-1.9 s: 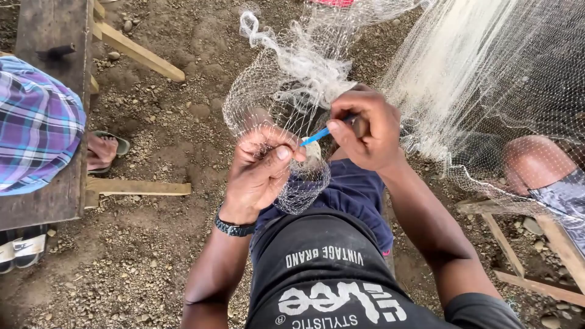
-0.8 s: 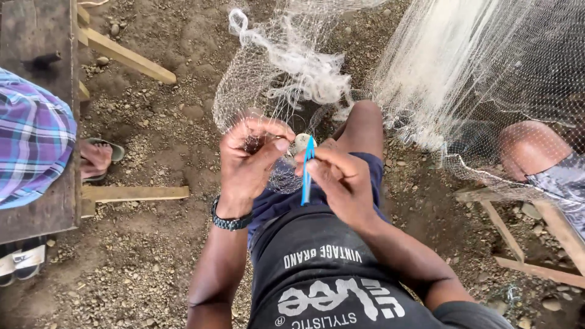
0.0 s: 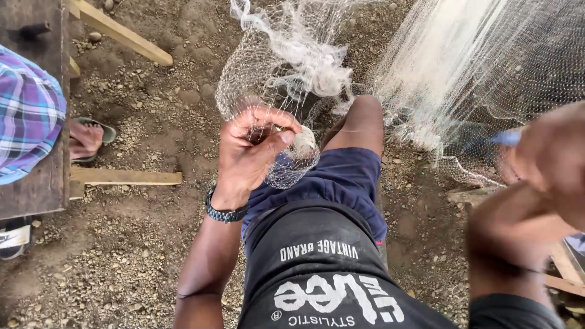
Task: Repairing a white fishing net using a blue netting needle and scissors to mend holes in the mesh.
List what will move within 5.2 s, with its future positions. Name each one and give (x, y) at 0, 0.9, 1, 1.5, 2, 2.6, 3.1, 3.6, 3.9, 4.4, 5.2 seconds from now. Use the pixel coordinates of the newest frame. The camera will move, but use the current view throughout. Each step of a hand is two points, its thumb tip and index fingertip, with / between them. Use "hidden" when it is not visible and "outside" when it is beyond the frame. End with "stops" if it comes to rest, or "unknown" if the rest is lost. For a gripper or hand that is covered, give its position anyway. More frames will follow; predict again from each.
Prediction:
blue netting needle: (514, 138) (450, 270) (456, 271) (476, 273) (371, 281) (365, 293) (320, 289) (322, 162) (319, 114) (300, 148) (412, 119)
white fishing net: (279, 78) (273, 77) (276, 79) (275, 78) (274, 79) (282, 78) (284, 78) (277, 76) (281, 79) (292, 78) (255, 73)
left hand: (291, 138)/(286, 125) (289, 134)/(287, 124) (292, 136)/(290, 129) (296, 136)/(295, 127) (287, 129)/(290, 121) (290, 137)/(293, 130) (294, 147)/(289, 133) (263, 120)/(265, 118) (264, 116)/(273, 122) (276, 122)/(283, 127) (256, 121)/(253, 112)
right hand: (556, 137)/(552, 153) (429, 311)/(381, 264) (451, 324)/(381, 272) (412, 289)/(381, 275) (339, 297)/(299, 275) (337, 319)/(289, 297) (310, 328)/(256, 273) (325, 163)/(314, 149) (313, 111)/(312, 105) (293, 150)/(290, 128) (396, 122)/(374, 93)

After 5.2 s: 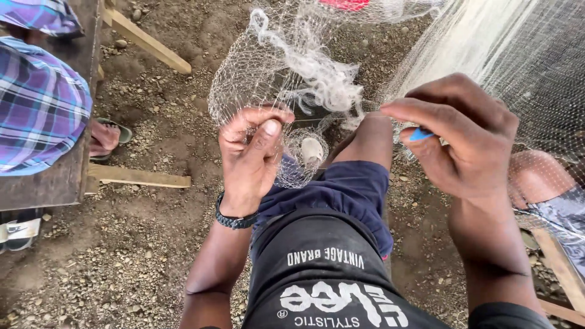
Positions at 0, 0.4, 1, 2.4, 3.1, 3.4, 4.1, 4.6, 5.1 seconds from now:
blue netting needle: (424, 133) (427, 106) (465, 80) hidden (579, 131) (561, 138) (293, 280) (326, 120) (305, 137)
white fishing net: (279, 84) (278, 83) (279, 83) (293, 74) (291, 78) (294, 81) (298, 83) (288, 81) (299, 81)
left hand: (277, 128)/(275, 119) (286, 132)/(275, 119) (280, 127)/(269, 113) (307, 119)/(304, 101) (298, 128)/(297, 101) (288, 128)/(293, 114) (311, 154)/(306, 134) (281, 118)/(294, 126) (293, 122)/(302, 119)
right hand: (409, 135)/(389, 107) (390, 111)/(401, 81) (424, 55)/(433, 55) unknown

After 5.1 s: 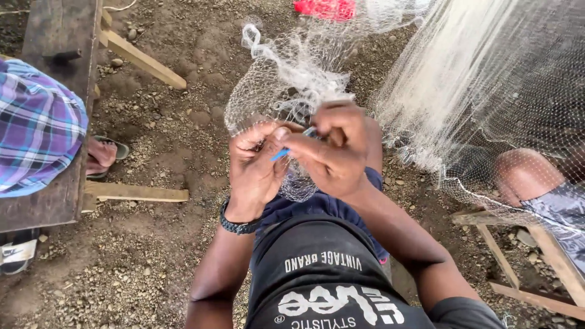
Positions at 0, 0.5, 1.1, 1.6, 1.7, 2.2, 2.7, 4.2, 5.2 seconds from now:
blue netting needle: (294, 143) (422, 156) (488, 285) (498, 193) (517, 173) (478, 179) (434, 176) (392, 178) (382, 179)
white fishing net: (288, 91) (281, 95) (285, 93) (297, 89) (293, 91) (280, 89) stops
left hand: (284, 130)/(292, 127) (299, 153)/(297, 133) (302, 147)/(300, 136) (311, 130)/(309, 129) (307, 133)/(304, 126) (252, 117)/(264, 131) (246, 113)/(262, 105) (232, 113)/(249, 105) (230, 109)/(247, 104)
right hand: (296, 151)/(286, 148) (397, 172)/(405, 134) (473, 261)/(451, 228) (497, 161)/(493, 161) (476, 142)/(480, 138) (445, 169)/(450, 166) (410, 179)/(411, 171) (373, 181)/(370, 176) (365, 183)/(363, 179)

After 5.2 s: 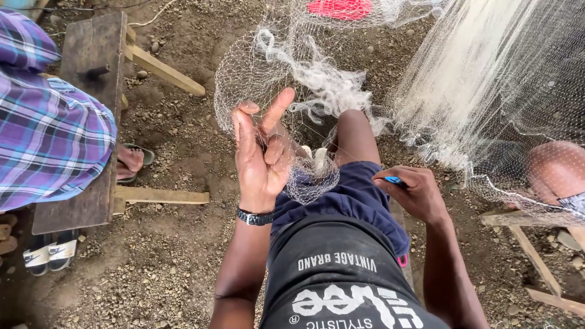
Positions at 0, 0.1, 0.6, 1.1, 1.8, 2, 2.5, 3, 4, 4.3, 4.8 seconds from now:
blue netting needle: (395, 180) (395, 180) (393, 166) (319, 93) (454, 141) (526, 142) (325, 178) (310, 173) (409, 173) (362, 267) (315, 126)
white fishing net: (283, 94) (284, 94) (283, 93) (278, 94) (282, 96) (273, 93) (307, 81) (287, 80) (294, 89) stops
left hand: (237, 117)/(253, 111) (237, 117)/(253, 112) (231, 119)/(248, 114) (222, 121)/(237, 117) (237, 122)/(255, 119) (229, 120)/(247, 113) (266, 111)/(292, 98) (257, 103)/(268, 105) (279, 119)/(289, 124) (310, 149)/(298, 129) (273, 116)/(295, 139)
right hand: (377, 185)/(375, 180) (376, 185)/(374, 181) (402, 164)/(378, 161) (325, 96)/(321, 87) (473, 160)/(457, 132) (481, 156)/(463, 144) (317, 172)/(303, 160) (320, 162)/(294, 154) (389, 165)/(376, 155) (373, 275)/(320, 232) (321, 121)/(314, 118)

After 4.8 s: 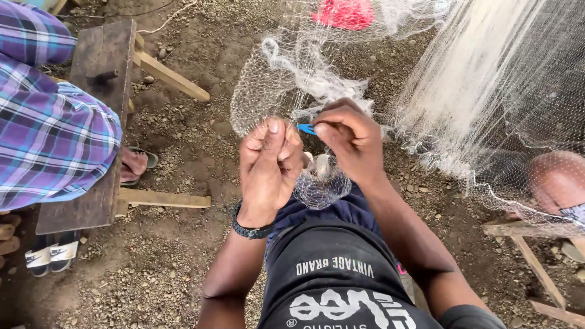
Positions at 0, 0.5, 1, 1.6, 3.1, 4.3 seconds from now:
blue netting needle: (315, 130) (415, 140) (386, 205) (363, 143) (337, 112) (339, 113)
white fishing net: (292, 94) (287, 92) (268, 95) (278, 91) (289, 93) (288, 93)
left hand: (274, 118)/(295, 141) (281, 125)/(291, 123) (263, 123)/(277, 121) (283, 123)/(290, 113) (289, 119)/(298, 107) (292, 119)/(301, 108)
right hand: (321, 124)/(315, 122) (433, 141)/(404, 115) (370, 203)/(362, 189) (373, 141)/(354, 134) (332, 111)/(322, 105) (339, 111)/(327, 108)

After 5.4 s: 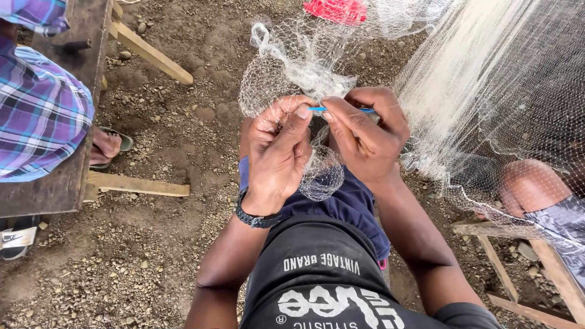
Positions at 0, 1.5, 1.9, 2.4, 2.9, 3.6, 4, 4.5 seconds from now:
blue netting needle: (342, 110) (346, 81) (350, 69) (366, 64) (373, 63) (361, 59) (361, 60) (357, 64)
white fishing net: (294, 82) (291, 58) (297, 45) (304, 41) (308, 30) (306, 26) (308, 25) (313, 17)
left hand: (306, 112)/(312, 98) (302, 78)/(307, 72) (305, 69)/(308, 53) (312, 71)/(319, 56) (313, 57)/(322, 47) (313, 52)/(320, 40) (316, 54)/(321, 41) (318, 47)/(327, 45)
right hand: (340, 106)/(327, 99) (345, 81)/(329, 72) (346, 67)/(331, 61) (337, 65)/(340, 72) (358, 66)/(349, 66) (351, 60)/(341, 56) (353, 61)/(341, 55) (345, 67)/(337, 55)

